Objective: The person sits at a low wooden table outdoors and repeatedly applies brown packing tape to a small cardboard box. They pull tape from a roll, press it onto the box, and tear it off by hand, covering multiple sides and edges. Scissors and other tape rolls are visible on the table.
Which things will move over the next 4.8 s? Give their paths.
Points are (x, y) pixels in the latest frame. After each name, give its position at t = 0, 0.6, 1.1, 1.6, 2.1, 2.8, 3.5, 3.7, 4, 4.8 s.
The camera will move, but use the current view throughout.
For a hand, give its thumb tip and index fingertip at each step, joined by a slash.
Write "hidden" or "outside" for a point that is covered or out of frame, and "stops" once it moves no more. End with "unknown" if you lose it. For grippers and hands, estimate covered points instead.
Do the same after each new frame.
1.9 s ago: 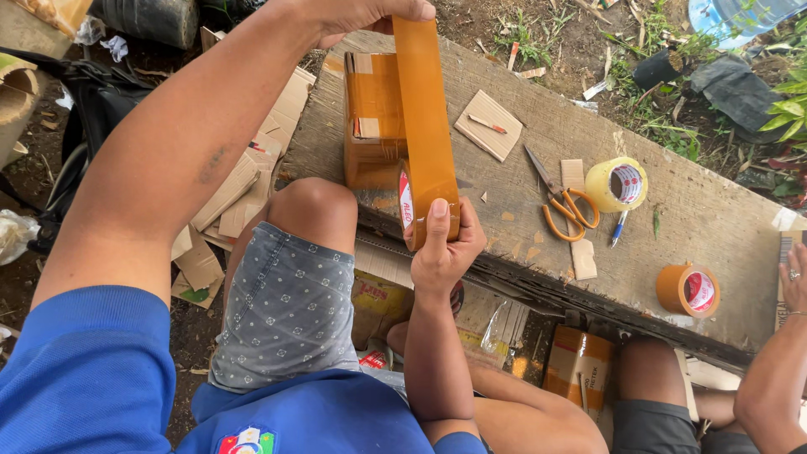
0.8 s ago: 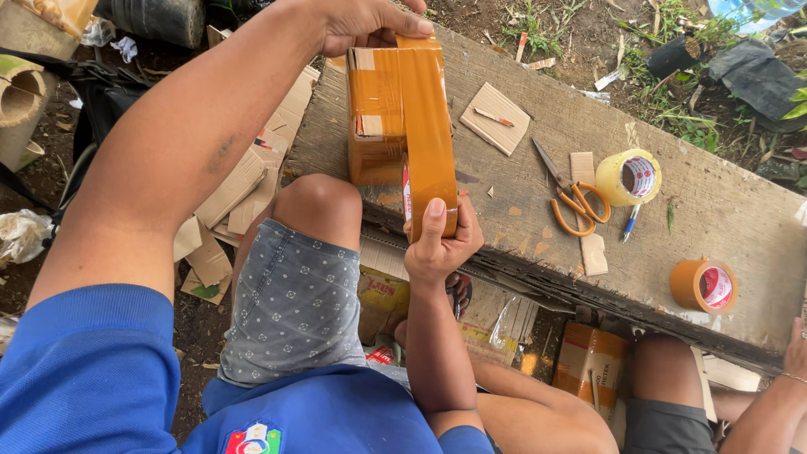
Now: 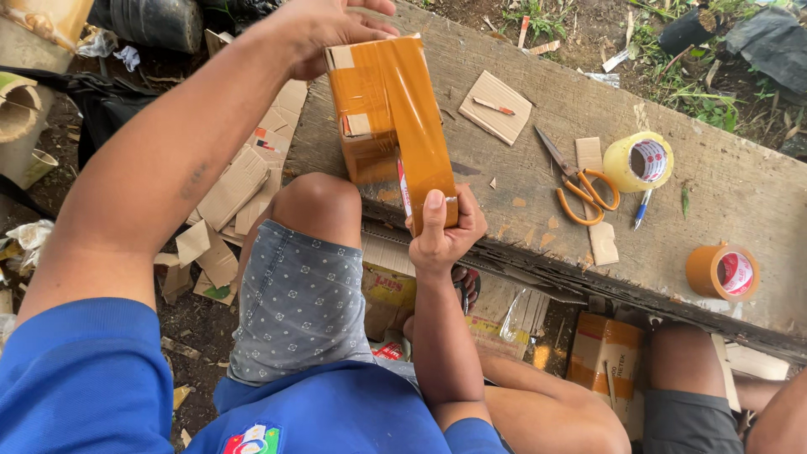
small taped cardboard box: (378, 107) (392, 103) (399, 118) (391, 123) (400, 121) (387, 114) (363, 96) (374, 104) (365, 99) (372, 110)
brown packing tape roll: (427, 193) (436, 191) (444, 189) (451, 193) (450, 198) (444, 199) (423, 193) (381, 209) stops
left hand: (381, 47)/(392, 34) (384, 176)/(408, 19) (385, 165)/(411, 30) (384, 140)/(423, 37) (391, 140)/(426, 37) (393, 143)/(452, 117) (379, 152)/(432, 112) (385, 155)/(403, 78) (379, 75)/(370, 37) (412, 44)/(380, 62)
right hand: (437, 193)/(427, 196) (439, 188)/(429, 197) (447, 181)/(432, 185) (447, 175)/(432, 189) (446, 187)/(435, 201) (447, 166)/(430, 186) (423, 154)/(417, 160) (429, 153)/(459, 91) (373, 131)/(401, 34) (356, 159)/(413, 40)

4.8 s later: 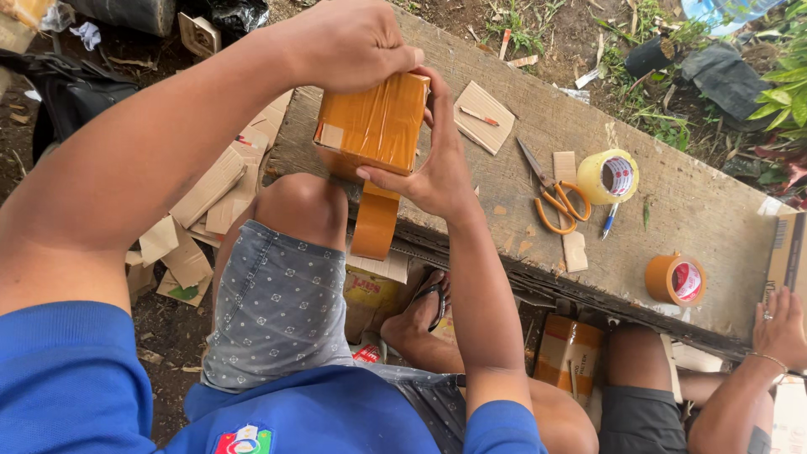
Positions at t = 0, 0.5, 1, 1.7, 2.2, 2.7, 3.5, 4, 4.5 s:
small taped cardboard box: (373, 124) (381, 135) (374, 110) (383, 107) (367, 109) (372, 110) (372, 110) (372, 110) (358, 109)
brown packing tape roll: (375, 226) (375, 226) (375, 226) (375, 226) (375, 226) (375, 226) (365, 212) (363, 212) (363, 278)
small dark cutter blade: (442, 176) (442, 176) (442, 176) (442, 180) (460, 160) (449, 204) hidden hidden hidden
left hand: (420, 63)/(383, 76) (437, 85)/(432, 84) (403, 170)/(404, 83) (411, 178)/(403, 71) (390, 133)/(392, 117) (386, 97)/(363, 6) (374, 242)/(374, 183) (375, 247)/(376, 178) (358, 302)/(399, 247)
right hand: (356, 172)/(424, 62) (357, 163)/(454, 62) (465, 133)/(469, 121) (449, 184)/(453, 178) (450, 175)/(450, 168) (442, 211)/(445, 205) (430, 179)/(427, 171) (390, 168)/(393, 98) (369, 174)/(376, 106)

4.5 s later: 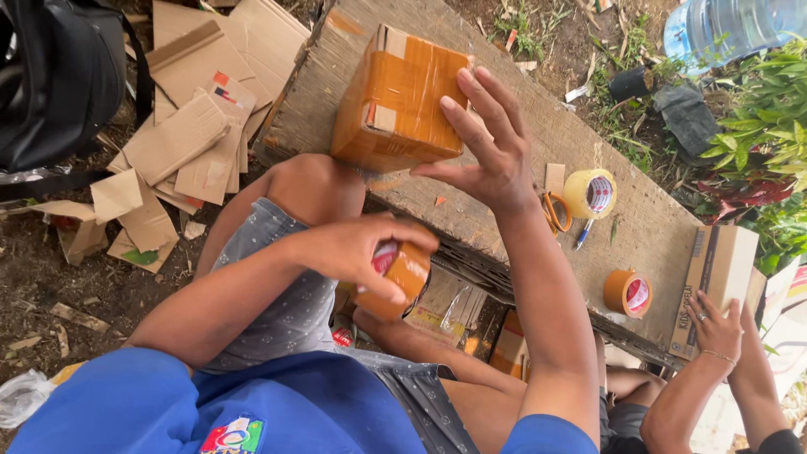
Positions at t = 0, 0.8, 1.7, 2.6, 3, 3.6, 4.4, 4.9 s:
small taped cardboard box: (402, 101) (412, 104) (430, 111) (420, 103) stops
brown packing tape roll: (395, 277) (386, 309) (390, 317) (473, 222) (471, 210) (469, 189) stops
left hand: (395, 303)/(430, 249) (377, 335)/(429, 296) (375, 342)/(441, 271) (420, 15)/outside outside outside outside (377, 8)/outside
right hand: (414, 173)/(443, 108) (437, 176)/(438, 118) (478, 157)/(476, 91) (494, 228)/(482, 215) (497, 194)/(481, 192) (493, 177)/(478, 182) (490, 178)/(476, 185) (488, 181)/(474, 188)

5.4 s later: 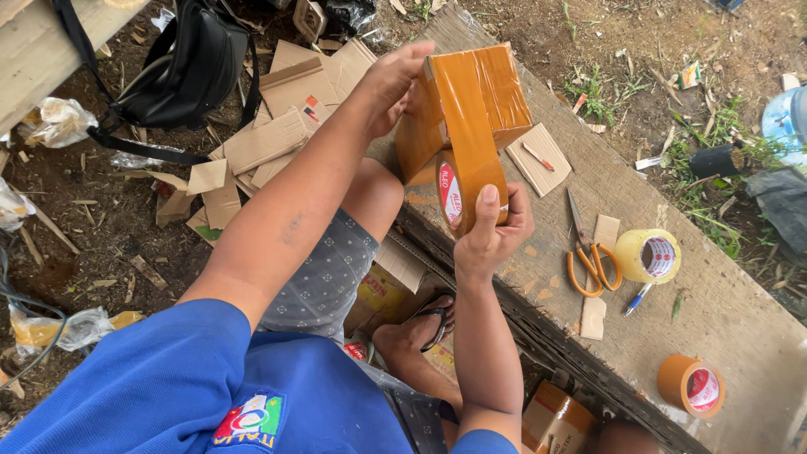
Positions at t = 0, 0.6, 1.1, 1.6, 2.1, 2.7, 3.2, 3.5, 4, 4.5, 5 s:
small taped cardboard box: (460, 111) (470, 103) (490, 99) (492, 115) (482, 108) (455, 108) (480, 108) (470, 116) (480, 122) (481, 132) (475, 125)
brown packing tape roll: (473, 194) (471, 195) (479, 212) (483, 216) (490, 206) (461, 204) (451, 203) (411, 193) stops
left hand: (432, 64)/(430, 43) (422, 47)/(461, 36) (446, 179)/(500, 91) (457, 167)/(508, 126) (451, 181)/(504, 134) (437, 168)/(473, 139) (476, 141)/(494, 84) (467, 140)/(498, 103) (457, 136)/(475, 142) (457, 149)/(490, 53) (449, 152)/(492, 42)
right hand: (495, 188)/(483, 200) (493, 194)/(483, 203) (496, 203)/(483, 206) (500, 197)/(489, 215) (501, 191)/(493, 211) (489, 183)/(475, 202) (478, 183)/(477, 189) (490, 166)/(521, 113) (500, 153)/(556, 71) (497, 76)/(499, 75) (564, 125)/(542, 131)

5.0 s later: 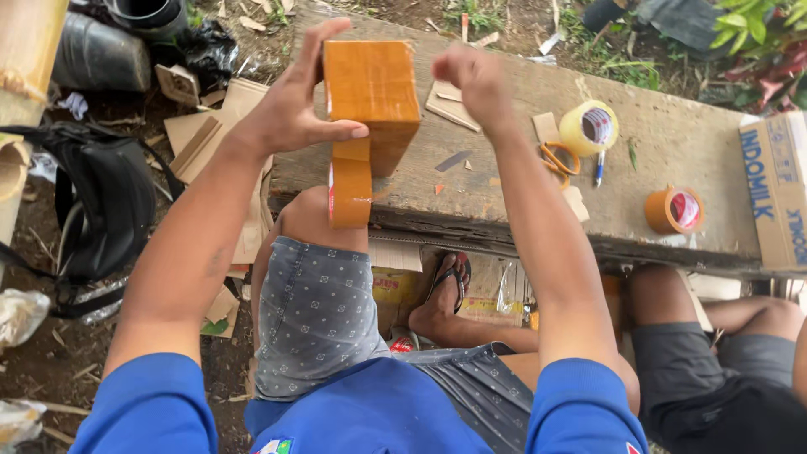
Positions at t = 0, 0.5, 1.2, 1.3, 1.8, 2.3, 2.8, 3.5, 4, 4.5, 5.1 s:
small taped cardboard box: (373, 101) (368, 91) (368, 91) (368, 91) (368, 91) (368, 91) (349, 102) (354, 99) (350, 96) (355, 87) (328, 93)
brown packing tape roll: (351, 192) (351, 192) (357, 192) (359, 192) (354, 189) (355, 188) (366, 228) (394, 296) (384, 291) (381, 303) (379, 305)
small dark cutter blade: (454, 160) (443, 155) (379, 150) (381, 151) (392, 153) (446, 154) stops
left hand: (366, 141)/(346, 25) (327, 190)/(277, 125) (372, 223)/(342, 155) (372, 223)/(342, 156) (361, 222)/(345, 157) (364, 228)/(350, 154) (372, 251)/(366, 184) (389, 314)/(420, 271) (381, 310)/(412, 268) (376, 323)/(411, 276) (372, 332)/(413, 282)
right hand: (447, 58)/(432, 73) (453, 163)/(454, 154) (391, 155)/(375, 144) (380, 151)/(358, 140) (404, 158)/(397, 152) (409, 149)/(427, 109) (330, 136)/(336, 82) (323, 140)/(346, 82) (352, 147)/(355, 77) (374, 126)/(367, 82) (283, 63)/outside

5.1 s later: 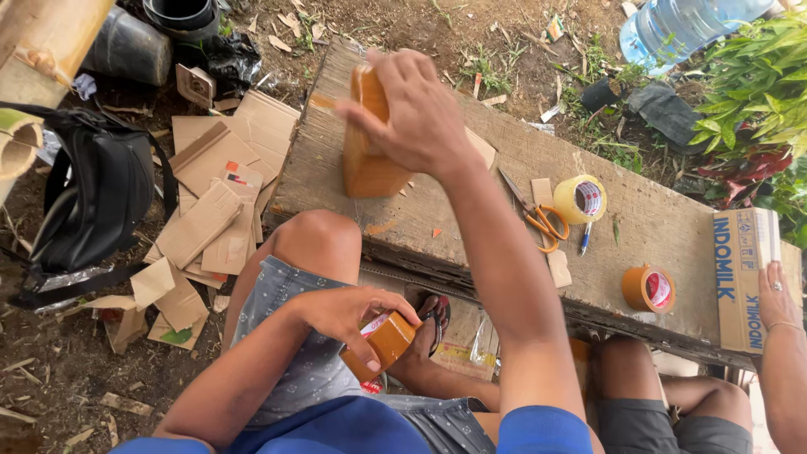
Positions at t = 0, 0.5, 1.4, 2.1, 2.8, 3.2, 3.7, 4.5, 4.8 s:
small taped cardboard box: (373, 136) (377, 139) (406, 157) (406, 157) (406, 157) (406, 157) (406, 157) (406, 154) (445, 158)
brown packing tape roll: (380, 344) (373, 343) (391, 262) (475, 204) (474, 203) (474, 202) (471, 203) stops
left hand: (373, 371)/(418, 327) (369, 370)/(414, 329) (370, 207)/(359, 134) (396, 34)/outside (388, 40)/(369, 10) (387, 44)/(365, 13) (382, 58)/(362, 38) (372, 97)/(376, 94) (382, 60)/(398, 66)
right hand: (346, 106)/(380, 44) (375, 118)/(392, 64) (382, 290)/(408, 265) (494, 204)/(489, 224) (495, 199)/(486, 219) (494, 198)/(483, 218) (493, 202)/(482, 221) (492, 209)/(475, 218) (492, 208)/(476, 219)

